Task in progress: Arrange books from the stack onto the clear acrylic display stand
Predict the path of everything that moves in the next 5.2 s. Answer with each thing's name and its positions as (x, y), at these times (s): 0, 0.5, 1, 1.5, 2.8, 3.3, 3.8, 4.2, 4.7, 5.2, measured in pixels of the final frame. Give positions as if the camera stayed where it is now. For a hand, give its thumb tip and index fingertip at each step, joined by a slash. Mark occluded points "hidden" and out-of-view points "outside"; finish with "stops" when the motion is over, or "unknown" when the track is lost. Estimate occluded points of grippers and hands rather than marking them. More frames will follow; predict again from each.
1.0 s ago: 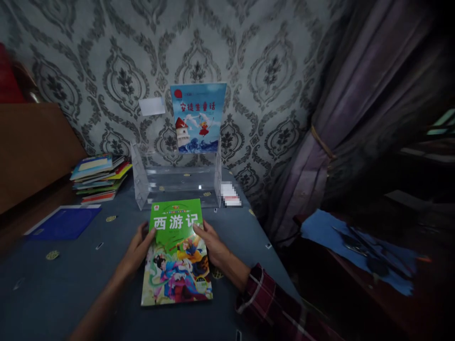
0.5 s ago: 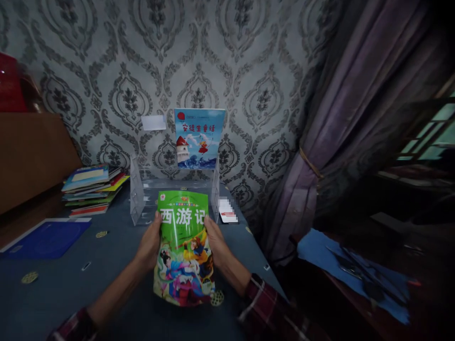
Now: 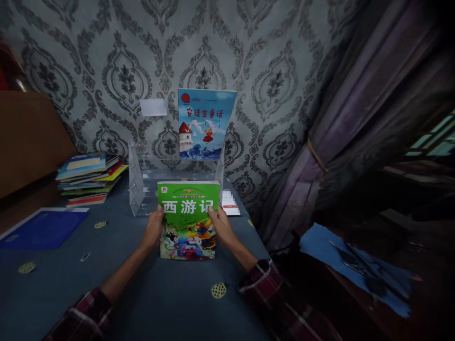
green Journey to the West picture book: (188, 223) (189, 222) (189, 225) (191, 202) (202, 141) (204, 149) stops
left hand: (164, 202)/(174, 209) (173, 220)/(176, 218) (175, 219)/(176, 217) (178, 192)/(176, 195) (183, 136)/(184, 138) (186, 142)/(184, 152) (185, 140)/(183, 153) stops
right hand: (207, 206)/(199, 199) (206, 219)/(201, 212) (206, 220)/(201, 212) (207, 200)/(204, 193) (217, 146)/(214, 136) unknown

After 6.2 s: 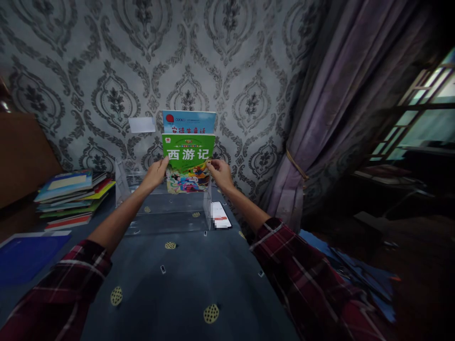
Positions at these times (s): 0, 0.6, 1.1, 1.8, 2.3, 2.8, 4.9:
blue picture book with cartoon carp: (66, 183) (66, 183) (66, 183) (65, 183) (66, 184) (67, 184) (73, 267)
left hand: (168, 155)/(168, 170) (168, 157)/(168, 169) (140, 188)/(143, 189) (81, 190)/(81, 182) unknown
right hand: (206, 162)/(206, 163) (209, 162)/(207, 164) (204, 206)/(202, 203) (178, 260)/(173, 264) (193, 238)/(191, 240) (188, 252)/(184, 253) (185, 254)/(183, 256)

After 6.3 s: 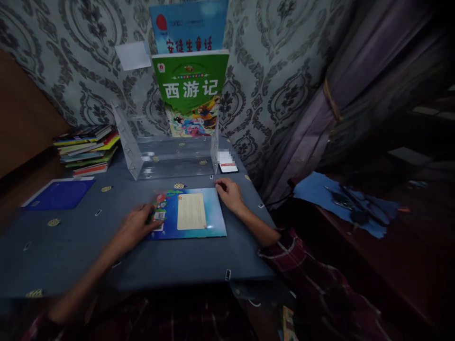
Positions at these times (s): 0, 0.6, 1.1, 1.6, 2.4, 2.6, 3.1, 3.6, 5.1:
blue picture book with cartoon carp: (186, 212) (202, 214) (198, 214) (199, 214) (198, 210) (199, 211) (198, 213) stops
left hand: (160, 219)/(156, 214) (166, 199)/(169, 196) (166, 200)/(171, 195) (166, 201)/(170, 196) (164, 236)/(168, 230) (163, 236)/(168, 231) (172, 212)/(172, 205) (172, 212)/(172, 201) (173, 204)/(188, 193)
right hand: (216, 185)/(212, 184) (216, 190)/(213, 189) (176, 238)/(166, 236) (169, 247)/(161, 239) (171, 221)/(165, 216) (170, 213)/(164, 206) (170, 202)/(167, 197) (170, 201)/(171, 196) (182, 201)/(185, 196)

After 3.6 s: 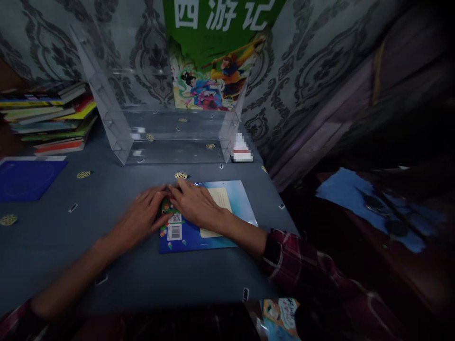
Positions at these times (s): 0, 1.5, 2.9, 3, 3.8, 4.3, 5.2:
blue picture book with cartoon carp: (206, 214) (207, 214) (197, 215) stops
left hand: (173, 213)/(172, 196) (174, 201)/(193, 186) (170, 198)/(182, 186) (170, 198)/(182, 187) (169, 199)/(181, 185) (193, 195)/(204, 185) (216, 187)/(233, 183)
right hand: (170, 197)/(170, 189) (186, 197)/(188, 189) (191, 196)/(193, 191) (193, 197)/(193, 190) (223, 193)/(218, 186) (240, 181)/(229, 172) (246, 197)/(232, 184)

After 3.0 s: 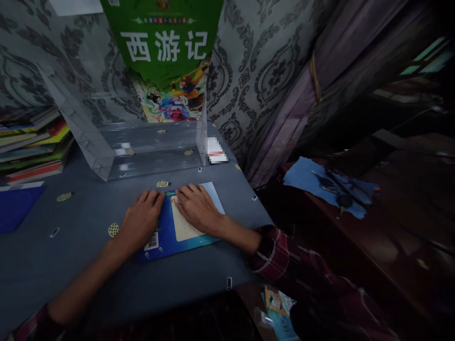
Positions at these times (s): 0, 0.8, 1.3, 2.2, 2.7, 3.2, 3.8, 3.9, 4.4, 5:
left hand: (153, 206)/(164, 194) (152, 207)/(163, 193) (175, 200)/(185, 190) (196, 190)/(210, 184) (195, 192)/(211, 185) (199, 192)/(211, 186) (200, 194)/(214, 189) (204, 200)/(218, 198) (219, 216)/(224, 206) (207, 233)/(204, 205)
right hand: (174, 202)/(175, 196) (201, 194)/(197, 188) (215, 181)/(205, 174) (222, 195)/(208, 185) (226, 204)/(208, 196) (234, 222)/(216, 215) (236, 245)/(223, 235) (236, 243)/(223, 236) (236, 242)/(223, 237) (221, 239)/(211, 218)

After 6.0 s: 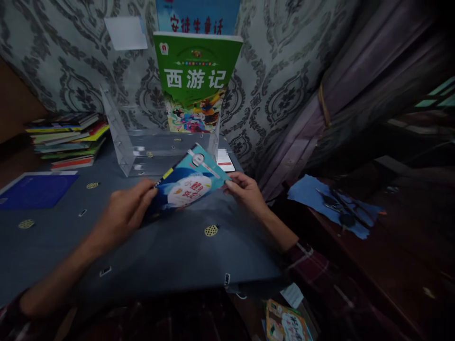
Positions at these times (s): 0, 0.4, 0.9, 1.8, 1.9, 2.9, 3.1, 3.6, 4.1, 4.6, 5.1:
blue picture book with cartoon carp: (186, 186) (180, 208) (181, 215) stops
left hand: (157, 192)/(158, 199) (161, 198)/(154, 207) (159, 193)/(162, 190) (160, 194)/(166, 187) (160, 194)/(166, 188) (160, 194)/(165, 189) (160, 194)/(165, 189) (160, 194)/(165, 189) (173, 190)/(176, 184) (190, 191)/(202, 186) (192, 192)/(205, 189)
right hand: (224, 182)/(222, 180) (201, 171)/(205, 175) (199, 183)/(201, 185) (160, 204)/(158, 185) (160, 205)/(157, 185) (173, 201)/(174, 184) (179, 199)/(178, 184) (198, 191)/(192, 182) (204, 182)/(195, 176) stops

